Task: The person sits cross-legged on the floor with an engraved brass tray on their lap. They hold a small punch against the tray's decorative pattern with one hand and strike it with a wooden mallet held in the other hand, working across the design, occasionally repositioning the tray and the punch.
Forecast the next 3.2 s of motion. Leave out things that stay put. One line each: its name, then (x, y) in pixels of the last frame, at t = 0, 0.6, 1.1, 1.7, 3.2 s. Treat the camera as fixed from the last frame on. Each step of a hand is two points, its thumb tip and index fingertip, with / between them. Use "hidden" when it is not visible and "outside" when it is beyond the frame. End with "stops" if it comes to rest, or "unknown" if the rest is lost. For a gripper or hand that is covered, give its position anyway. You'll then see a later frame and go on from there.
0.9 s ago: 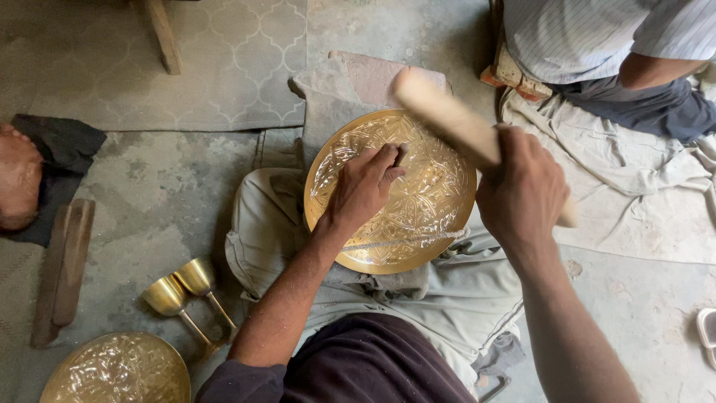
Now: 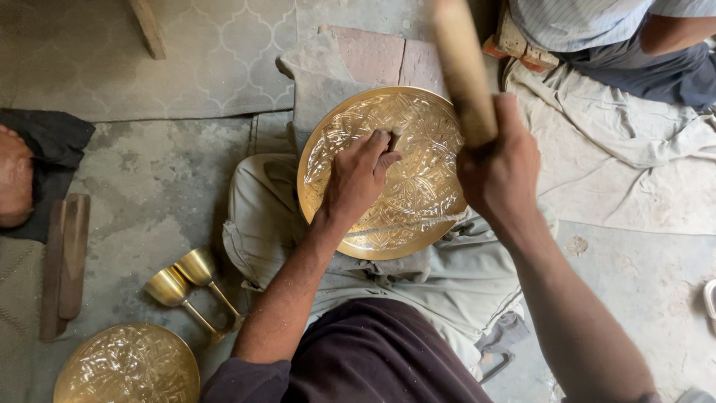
wooden mallet stick: (472, 95) (476, 139) (463, 129) (474, 131) (447, 122)
small metal punch: (393, 141) (388, 147) (387, 145) (384, 146) (376, 152)
left hand: (408, 148)/(398, 127) (403, 150)/(391, 135) (400, 155)/(388, 142) (396, 159)/(382, 150) (391, 164)/(376, 162)
right hand: (473, 138)/(481, 117) (472, 129)/(474, 121) (471, 122)/(473, 110) (463, 122)/(471, 118) (462, 129)/(462, 106)

